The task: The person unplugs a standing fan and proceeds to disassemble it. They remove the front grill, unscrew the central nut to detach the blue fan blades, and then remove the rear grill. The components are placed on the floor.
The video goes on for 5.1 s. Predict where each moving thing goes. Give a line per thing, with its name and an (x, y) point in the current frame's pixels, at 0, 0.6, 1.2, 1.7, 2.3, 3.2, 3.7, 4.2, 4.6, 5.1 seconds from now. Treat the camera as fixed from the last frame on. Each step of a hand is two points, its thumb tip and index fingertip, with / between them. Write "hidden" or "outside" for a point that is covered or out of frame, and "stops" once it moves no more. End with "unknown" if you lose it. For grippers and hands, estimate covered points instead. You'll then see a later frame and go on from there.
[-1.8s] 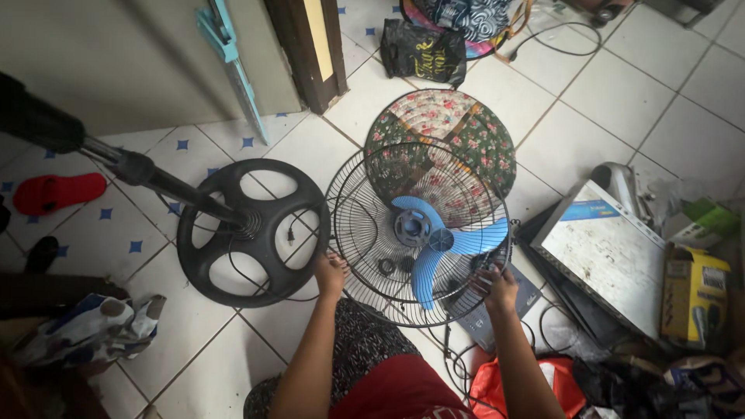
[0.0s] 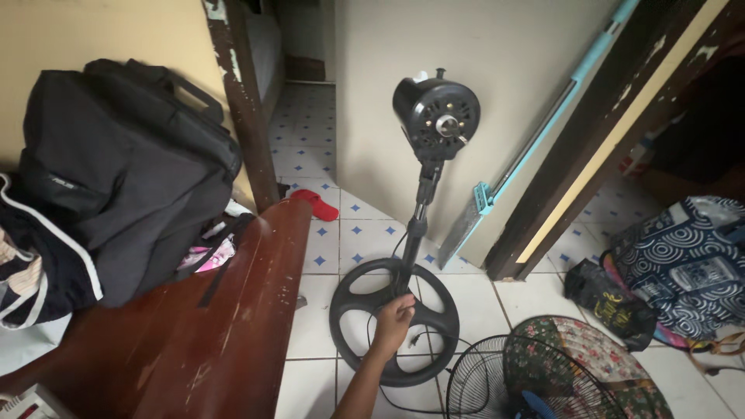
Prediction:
black pedestal fan stand with motor: (425, 192) (434, 177) (441, 150) (439, 154) (439, 155) (437, 163) (438, 168) (437, 174) (437, 173) (439, 164)
left hand: (412, 311)/(412, 298) (415, 223)/(408, 212) (446, 169)/(443, 159) (455, 172)/(429, 149) (454, 172)/(436, 150) (445, 180)/(431, 156) (446, 189)/(430, 168) (447, 188)/(429, 168) (447, 187)/(434, 167) (445, 184)/(432, 163)
right hand: (593, 395)/(606, 397) (446, 125)/(487, 56) (414, 116)/(459, 75) (431, 135)/(462, 64) (448, 131)/(458, 63) (429, 123)/(474, 75) (415, 114)/(465, 69) (411, 128)/(461, 70) (407, 123)/(458, 70) (428, 113)/(465, 62)

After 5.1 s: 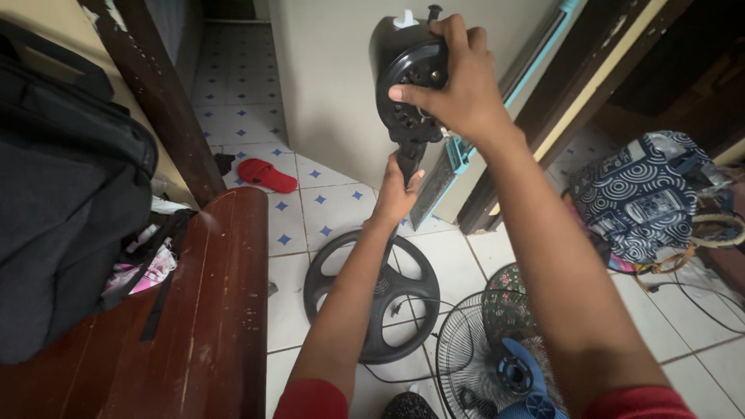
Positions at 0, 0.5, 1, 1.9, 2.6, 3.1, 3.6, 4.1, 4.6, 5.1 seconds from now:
black pedestal fan stand with motor: (411, 154) (414, 163) (413, 184) stops
black wire rear fan grill: (510, 363) (510, 363) (510, 363) (510, 363) (526, 382) (526, 391) (537, 390) (526, 359) (508, 308) (488, 284)
left hand: (419, 173)/(402, 150) (424, 178)/(397, 159) (380, 255)/(356, 234) (365, 363)/(362, 351) (374, 367)/(370, 358) (365, 364)/(363, 353) (369, 367)/(368, 356) (424, 396)/(455, 351) (363, 387)/(359, 341) (322, 368)/(314, 326)
right hand: (397, 101)/(438, 29) (443, 101)/(451, 43) (537, 279)/(535, 265) outside outside outside outside outside (653, 408)/(650, 369) (711, 362)/(648, 337)

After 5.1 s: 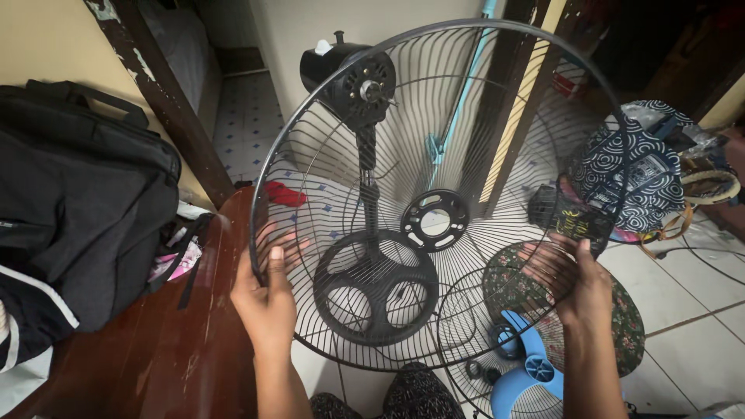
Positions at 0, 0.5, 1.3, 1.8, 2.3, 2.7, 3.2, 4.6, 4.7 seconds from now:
black wire rear fan grill: (435, 221) (447, 195) (408, 166) (425, 160) (387, 128) (386, 121) (406, 118) (375, 93) (374, 93)
left hand: (277, 249)/(272, 228) (280, 200)/(277, 180) (227, 169)/(226, 152) (249, 169)/(219, 136) (238, 98)/(231, 65) (238, 93)/(233, 64) (274, 44)/(264, 17) outside outside
right hand: (587, 240)/(552, 237) (599, 225)/(558, 223) (568, 190)/(531, 190) (613, 148)/(584, 158) (458, 203)/(435, 195) (453, 191)/(432, 186) (434, 190)/(424, 189) (399, 175)/(389, 176) (398, 174)/(389, 176)

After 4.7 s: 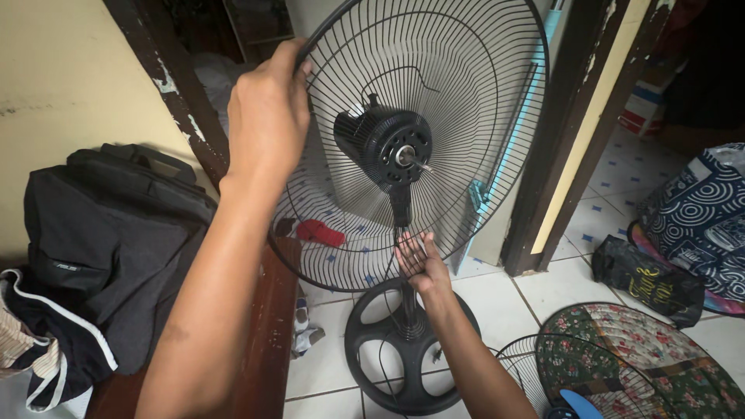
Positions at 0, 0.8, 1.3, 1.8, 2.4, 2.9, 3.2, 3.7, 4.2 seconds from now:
left hand: (303, 65)/(302, 42) (298, 62)/(306, 21) (284, 53)/(281, 24) (282, 45)/(282, 40) (293, 54)/(295, 44) (278, 51)/(280, 51) (277, 57)/(283, 48) (282, 59)/(287, 49) (283, 51)/(282, 44)
right hand: (432, 233)/(423, 234) (427, 229)/(417, 231) (431, 230)/(421, 231) (427, 235)/(419, 236) (424, 242)/(417, 241) (423, 238)/(418, 238) (424, 240)/(418, 241) (423, 238)/(417, 238) (437, 237)/(448, 238)

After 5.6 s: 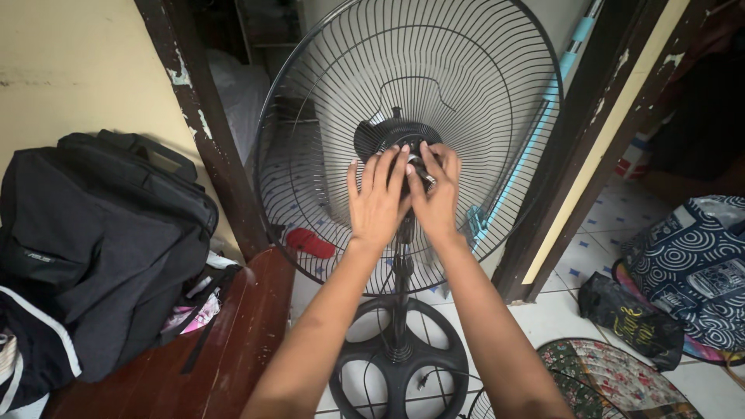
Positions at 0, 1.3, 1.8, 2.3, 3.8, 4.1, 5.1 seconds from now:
black wire rear fan grill: (413, 157) (406, 155) (400, 186) (396, 215) (383, 258) stops
black plastic locking nut: hidden hidden outside outside outside outside (499, 391)
left hand: (412, 190)/(404, 150) (428, 189)/(425, 163) unknown
right hand: (410, 171)/(422, 146) (561, 332)/(565, 320) outside outside/(486, 418) outside outside (508, 413)/(478, 383)

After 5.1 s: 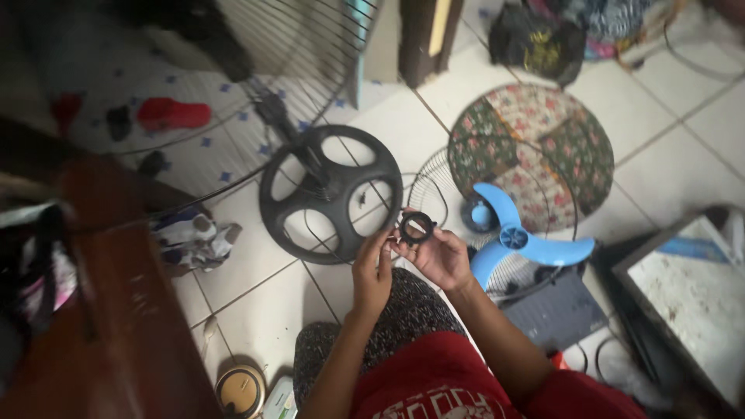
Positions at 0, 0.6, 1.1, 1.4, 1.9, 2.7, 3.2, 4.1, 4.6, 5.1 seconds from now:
black wire rear fan grill: (215, 41) (215, 41) outside outside outside outside outside outside outside outside
black plastic locking nut: (416, 227) (277, 165) (143, 43) (133, 53) (44, 0) outside outside outside outside outside
left hand: (387, 247)/(388, 228) (166, 105)/(99, 58) (164, 22)/outside (164, 25)/outside (84, 67)/(19, 10) (71, 29)/(61, 5) (64, 36)/(59, 8) (63, 21)/outside (83, 28)/outside (79, 39)/(68, 9)
right hand: (437, 229)/(405, 210) (329, 164)/(319, 109) (196, 88)/outside (181, 82)/outside (112, 39)/outside (118, 33)/outside (114, 35)/outside (115, 25)/outside (113, 25)/outside (121, 32)/outside

